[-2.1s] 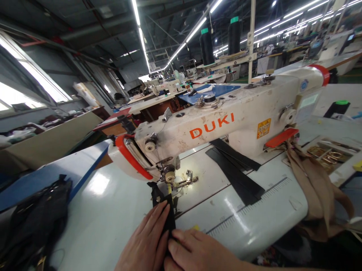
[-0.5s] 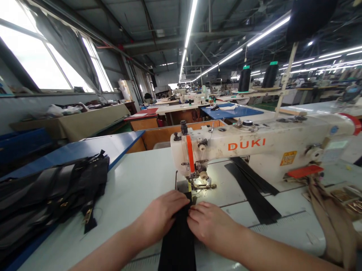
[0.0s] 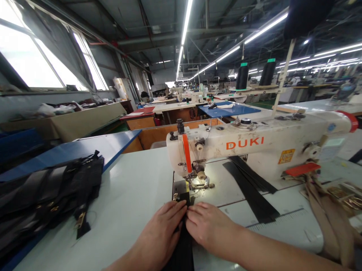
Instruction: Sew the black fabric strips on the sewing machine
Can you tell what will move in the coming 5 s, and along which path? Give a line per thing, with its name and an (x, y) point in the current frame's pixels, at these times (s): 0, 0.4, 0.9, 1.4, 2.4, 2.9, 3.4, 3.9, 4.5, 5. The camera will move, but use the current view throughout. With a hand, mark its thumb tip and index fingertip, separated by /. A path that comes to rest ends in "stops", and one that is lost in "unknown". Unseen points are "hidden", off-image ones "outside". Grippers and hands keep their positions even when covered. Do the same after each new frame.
black zippered fabric panel: (183, 241) (186, 231) (185, 228) (186, 231) (185, 226) stops
left hand: (176, 224)/(191, 208) (183, 209)/(193, 198) (184, 203)/(193, 194) (185, 200)/(194, 192) outside/(201, 259) outside/(202, 262) outside/(199, 267) outside/(201, 267) outside/(205, 268) outside/(201, 269)
right hand: (187, 229)/(186, 225) (191, 214)/(190, 212) (191, 207)/(190, 205) (192, 205)/(191, 204) outside outside outside outside outside (210, 269)/outside

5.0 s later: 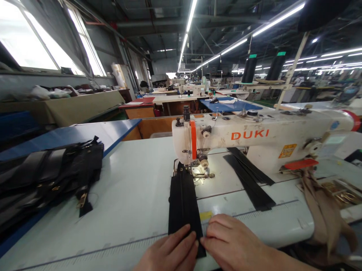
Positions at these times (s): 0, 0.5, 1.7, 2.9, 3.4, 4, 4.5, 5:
black zippered fabric panel: (184, 209) (183, 201) (179, 172) outside (142, 221) (155, 208) (145, 230) (144, 228)
black fabric strip: (251, 185) (251, 185) (251, 185) (251, 185) (248, 179) (252, 167) (207, 226) (190, 231)
right hand: (208, 247)/(206, 252) (204, 237)/(204, 238) (196, 187)/(198, 190) (198, 267)/outside (253, 186)/(251, 183) (269, 176)/(256, 167) (216, 235)/(208, 226) (195, 231)/(188, 224)

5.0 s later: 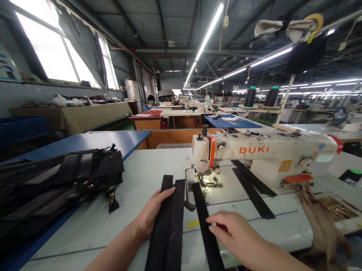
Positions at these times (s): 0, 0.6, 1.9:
black zippered fabric panel: (167, 224) (186, 236) (191, 227)
black fabric strip: (207, 228) (202, 203) hidden
left hand: (177, 190)/(179, 190) (182, 191)/(184, 190) outside/(171, 269)
right hand: (210, 229)/(203, 224) (181, 241)/(183, 243) (185, 226)/(183, 221)

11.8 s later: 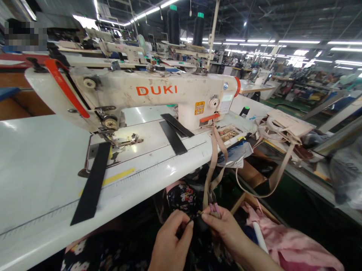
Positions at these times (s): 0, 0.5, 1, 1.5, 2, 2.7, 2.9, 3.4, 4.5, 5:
black zippered fabric panel: (195, 237) (196, 235) (198, 239) (199, 238) (200, 234) (201, 222) (196, 232) (193, 232) (204, 234) (205, 234)
pink-handled thread snips: (214, 207) (213, 210) (205, 233) (207, 235) (206, 226) (221, 204) (215, 209) (204, 199) (211, 223) (210, 222)
beige strap: (215, 164) (216, 165) (214, 178) (216, 179) (216, 176) (216, 165) (216, 162) (217, 159) (218, 169) (218, 169)
left hand: (191, 222)/(192, 235) (194, 220)/(194, 229) (201, 218)/(203, 226) (198, 217)/(199, 221) (200, 218)/(202, 222) (195, 211)/(194, 220) (191, 218)/(190, 225) (190, 226)/(191, 231) (204, 221)/(202, 223) (202, 218)/(203, 223)
right hand: (202, 213)/(205, 220) (200, 215)/(204, 219) (213, 224)/(198, 265) (212, 228)/(201, 260) (206, 231)/(203, 245) (211, 202)/(209, 211) (202, 209)/(198, 212) (195, 202)/(202, 212) (214, 218)/(216, 243) (214, 218)/(214, 243)

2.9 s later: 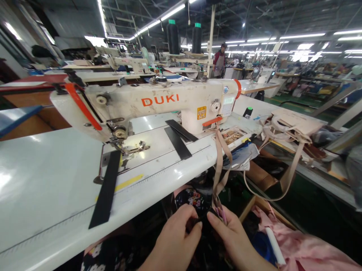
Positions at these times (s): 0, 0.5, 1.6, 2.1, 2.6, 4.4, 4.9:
black zippered fabric panel: (204, 237) (201, 237) (213, 239) (213, 239) (215, 237) (204, 252) (207, 251)
pink-handled thread snips: (222, 213) (211, 204) (218, 227) (218, 227) (239, 213) (209, 238) (211, 243)
beige strap: (221, 166) (222, 163) (224, 173) (223, 173) (222, 171) (221, 175) (221, 175)
left hand: (199, 223)/(198, 230) (198, 230)/(199, 236) (211, 225)/(211, 228) (210, 223)/(211, 228) (211, 226)/(211, 233) (198, 245)/(201, 258) (198, 245)/(203, 256)
right hand: (209, 214)/(205, 216) (202, 206)/(210, 217) (222, 223)/(225, 249) (221, 222)/(223, 248) (222, 226)/(226, 217) (217, 240)/(213, 267) (213, 240)/(216, 269)

